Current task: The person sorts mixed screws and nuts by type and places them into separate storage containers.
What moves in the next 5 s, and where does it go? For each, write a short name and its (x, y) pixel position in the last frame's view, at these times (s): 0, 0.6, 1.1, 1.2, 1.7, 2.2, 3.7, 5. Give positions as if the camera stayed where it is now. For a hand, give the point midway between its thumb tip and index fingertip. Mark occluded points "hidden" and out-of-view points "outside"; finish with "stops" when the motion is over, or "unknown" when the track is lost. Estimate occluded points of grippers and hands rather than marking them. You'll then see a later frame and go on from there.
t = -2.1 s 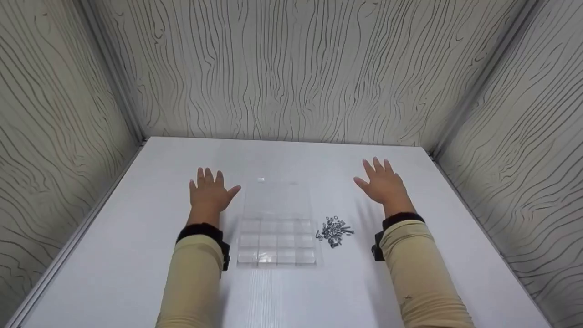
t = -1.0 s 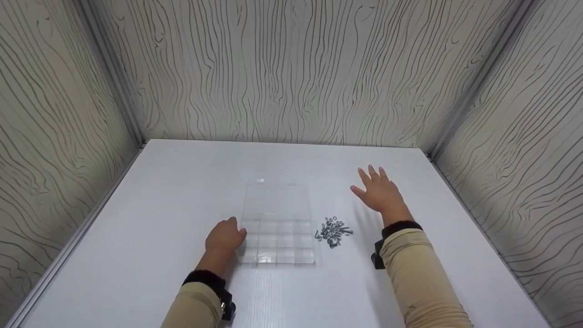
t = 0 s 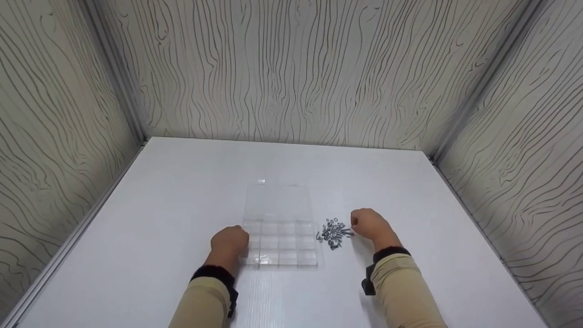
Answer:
long silver screw: (347, 233) (348, 232) (343, 222) (337, 219) (307, 222) (302, 227) stops
long silver screw: hidden hidden hidden hidden hidden hidden (345, 231) (312, 218)
right hand: (362, 233) (361, 242) (349, 230) (342, 225) (315, 225) (310, 230) (358, 238) (321, 223)

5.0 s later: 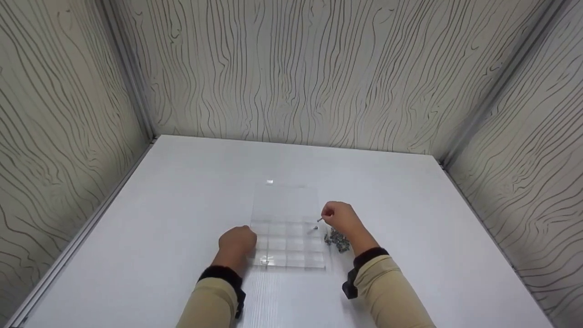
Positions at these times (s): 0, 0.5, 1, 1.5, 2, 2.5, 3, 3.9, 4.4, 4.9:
long silver screw: hidden hidden hidden hidden hidden (350, 229) (339, 217) (315, 227) hidden hidden
right hand: (330, 225) (323, 234) (325, 231) (348, 225) (360, 235) (362, 241) (348, 225) (321, 236) (327, 229) (349, 234)

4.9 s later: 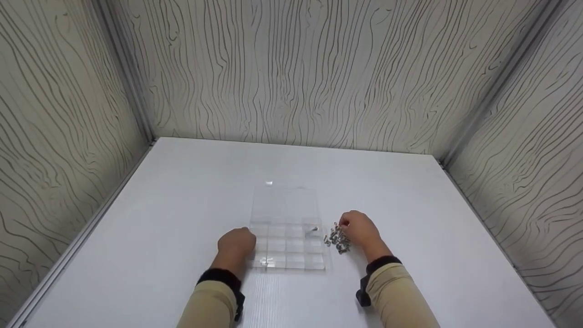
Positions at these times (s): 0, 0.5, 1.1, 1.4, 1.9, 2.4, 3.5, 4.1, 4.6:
long silver screw: hidden hidden hidden (341, 231) (334, 224) (316, 226) (310, 227) stops
right hand: (348, 235) (348, 238) (350, 242) (351, 243) (341, 230) (324, 230) (327, 229) (343, 239) (344, 242)

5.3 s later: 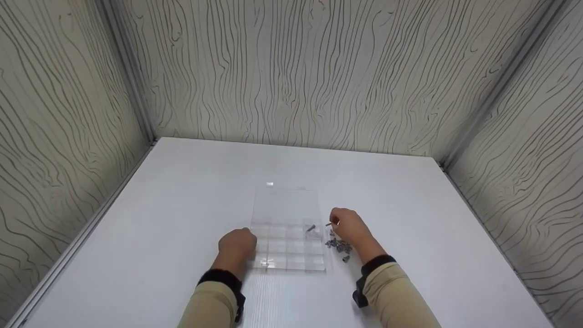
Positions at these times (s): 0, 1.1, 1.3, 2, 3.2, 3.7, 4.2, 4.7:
long silver screw: (330, 224) (318, 227) (318, 229) (318, 229) (318, 229) (318, 229) hidden hidden
silver screw: hidden hidden hidden hidden (334, 236) (322, 219) (315, 227) hidden
right hand: (339, 232) (322, 237) (323, 235) (339, 242) (343, 247) (329, 228) (323, 236) (328, 233)

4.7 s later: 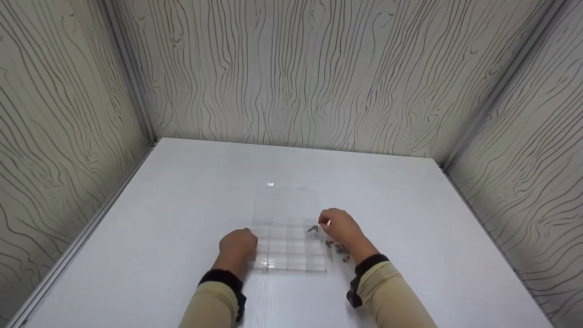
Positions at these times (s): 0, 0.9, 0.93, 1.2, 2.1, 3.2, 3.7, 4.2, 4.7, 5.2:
short silver screw: hidden hidden hidden (330, 242) (318, 234) (321, 247) stops
short silver screw: hidden hidden hidden hidden hidden hidden hidden (328, 240) (329, 230) (319, 232)
right hand: (328, 234) (339, 250) (339, 250) (339, 251) (324, 242) (332, 237) (334, 247) (335, 248) (335, 238) (326, 240)

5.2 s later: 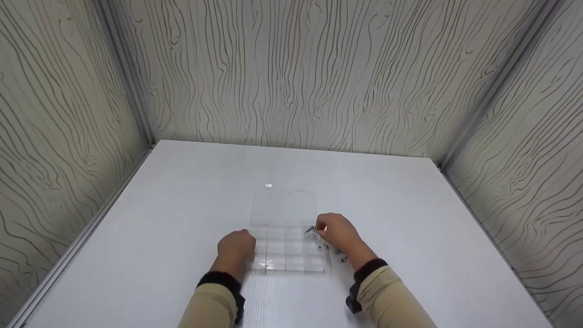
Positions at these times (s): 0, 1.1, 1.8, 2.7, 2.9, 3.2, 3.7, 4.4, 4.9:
silver screw: hidden hidden hidden (325, 240) (327, 239) (326, 230) (316, 226) hidden hidden
right hand: (325, 240) (327, 236) (330, 245) (333, 248) (335, 246) (333, 237) (324, 234) (331, 238) (333, 253)

